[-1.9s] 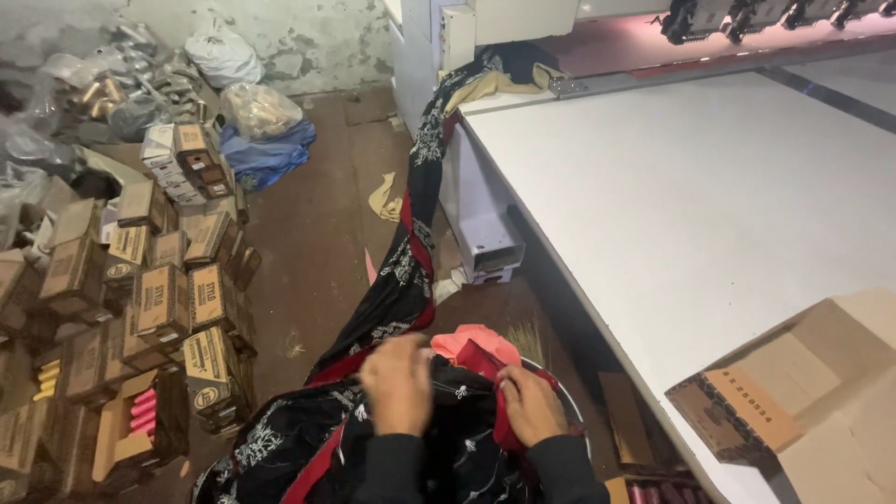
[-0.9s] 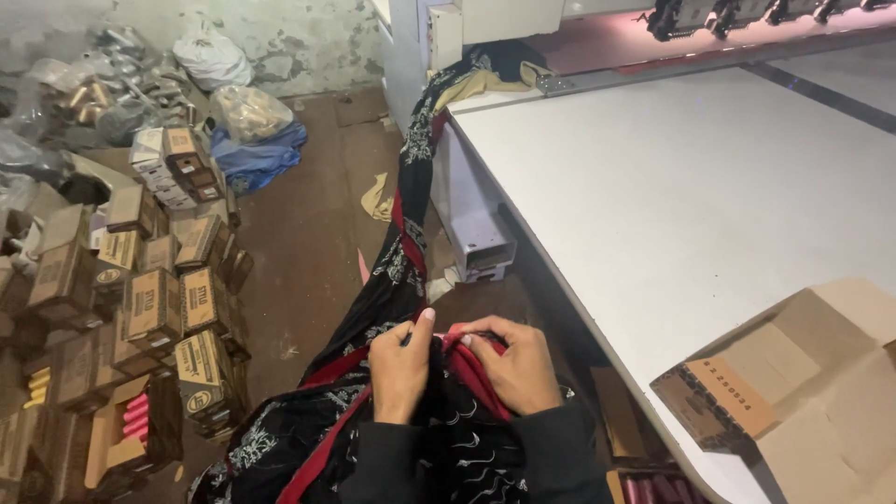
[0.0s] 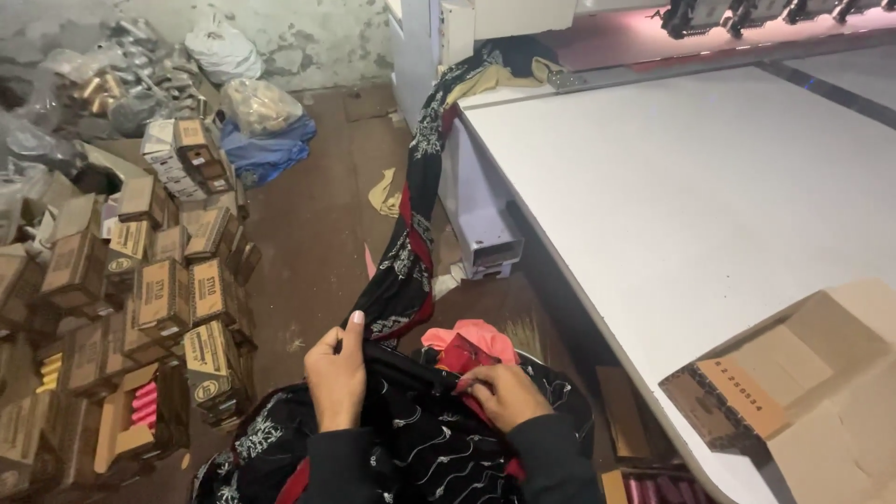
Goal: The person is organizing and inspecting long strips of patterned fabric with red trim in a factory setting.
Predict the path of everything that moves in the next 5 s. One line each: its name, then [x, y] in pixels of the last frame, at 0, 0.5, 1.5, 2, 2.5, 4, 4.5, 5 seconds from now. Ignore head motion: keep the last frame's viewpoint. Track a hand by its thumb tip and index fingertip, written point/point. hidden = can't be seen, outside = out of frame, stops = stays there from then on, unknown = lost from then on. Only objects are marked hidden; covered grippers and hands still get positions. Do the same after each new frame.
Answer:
black embroidered fabric: [413, 420] [383, 412] [409, 415] [405, 412] [382, 420] [424, 417] [388, 431] [390, 432]
red fabric trim strip: [469, 364] [471, 353] [455, 352] [466, 347] [470, 334] [469, 353] [454, 354] [460, 352]
left hand: [355, 316]/[339, 363] [449, 338]/[444, 376] [357, 300]/[335, 350] [334, 315]/[318, 364] [460, 349]/[461, 367] [375, 333]/[364, 324] [482, 363]/[479, 371] [479, 355]/[465, 387]
right hand: [476, 387]/[459, 390] [464, 361]/[464, 361] [460, 382]/[454, 372] [477, 361]/[470, 369] [476, 345]/[482, 358] [490, 363]/[488, 368] [494, 346]/[502, 355] [484, 344]/[496, 343]

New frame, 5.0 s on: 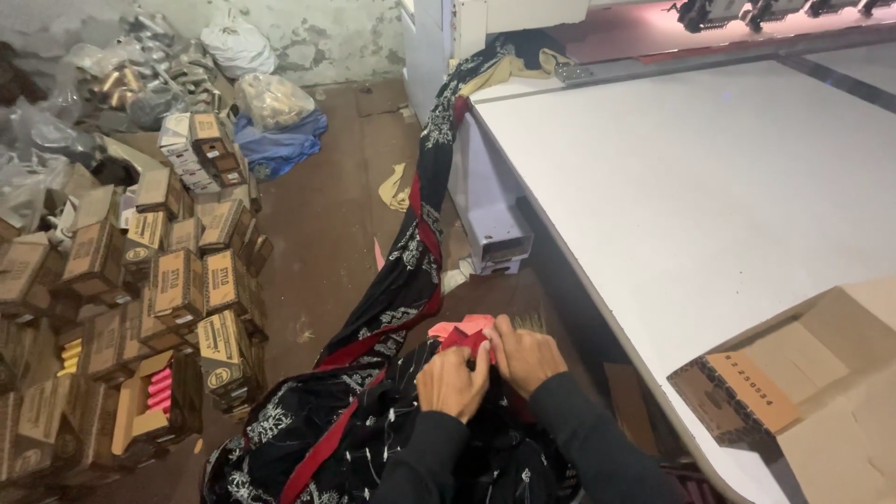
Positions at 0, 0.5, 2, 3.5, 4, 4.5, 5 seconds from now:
black embroidered fabric: [395, 420] [420, 401] [393, 418] [429, 403] [453, 406] [432, 393] [441, 398]
red fabric trim strip: [466, 343] [508, 338] [456, 342] [461, 326] [467, 326] [518, 328] [486, 344]
left hand: [485, 345]/[470, 378] [373, 282]/[371, 307] [478, 346]/[474, 364] [409, 316]/[394, 330] [458, 307]/[447, 340] [375, 291]/[384, 313] [438, 295]/[431, 331]
right hand: [490, 335]/[502, 335] [563, 291]/[576, 287] [490, 343]/[494, 341] [465, 312]/[482, 321] [469, 304]/[480, 296] [553, 266]/[566, 271] [488, 315]/[489, 291]

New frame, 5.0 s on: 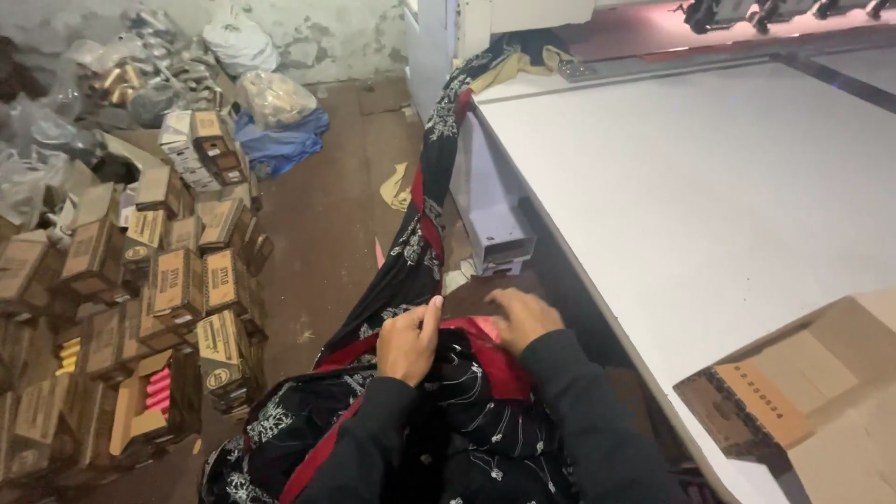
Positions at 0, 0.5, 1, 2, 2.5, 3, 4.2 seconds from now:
black embroidered fabric: [441, 406] [438, 406] [392, 423] [434, 412] [453, 421] [430, 419] [434, 428]
red fabric trim strip: [487, 350] [457, 333] [443, 333] [471, 327] [443, 334] [502, 349] [498, 350]
left hand: [439, 301]/[432, 337] [427, 324]/[409, 349] [454, 323]/[456, 357] [449, 304]/[433, 343] [446, 334]/[448, 354] [388, 317]/[385, 335] [386, 332]/[382, 352]
right hand: [490, 321]/[490, 296] [474, 335]/[474, 334] [467, 307]/[475, 307] [462, 352]/[447, 336] [459, 321]/[476, 339] [530, 316]/[539, 330] [520, 314]/[533, 318]

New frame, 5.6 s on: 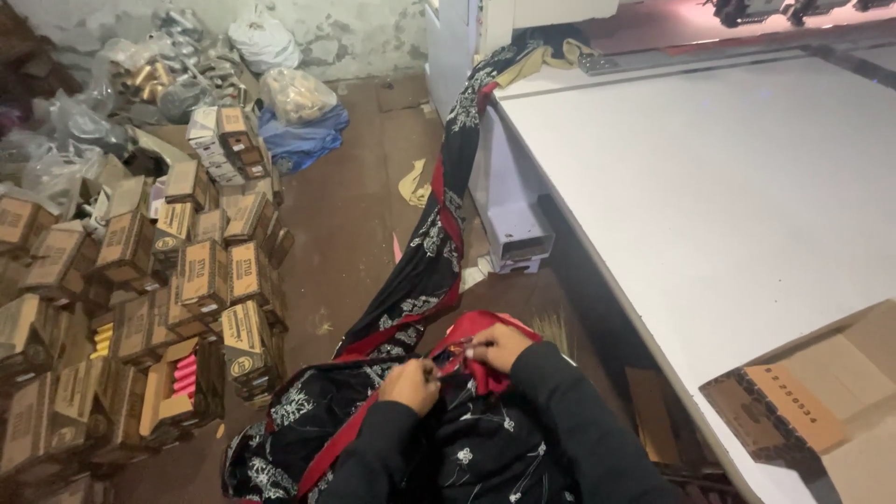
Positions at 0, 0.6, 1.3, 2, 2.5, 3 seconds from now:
black embroidered fabric: [455, 427] [436, 421] [483, 430] [454, 434] stops
red fabric trim strip: [479, 343] [532, 358] [493, 335] [492, 335] [499, 297] [485, 354]
left hand: [433, 385]/[436, 381] [343, 355]/[344, 370] [468, 376]/[466, 391] [417, 339]/[421, 327] [503, 357]/[492, 291] [433, 336]/[454, 331]
right hand: [467, 353]/[473, 362] [610, 311]/[612, 320] [519, 282]/[547, 309] [515, 286]/[547, 235] [498, 276]/[474, 273] [469, 336]/[460, 297]

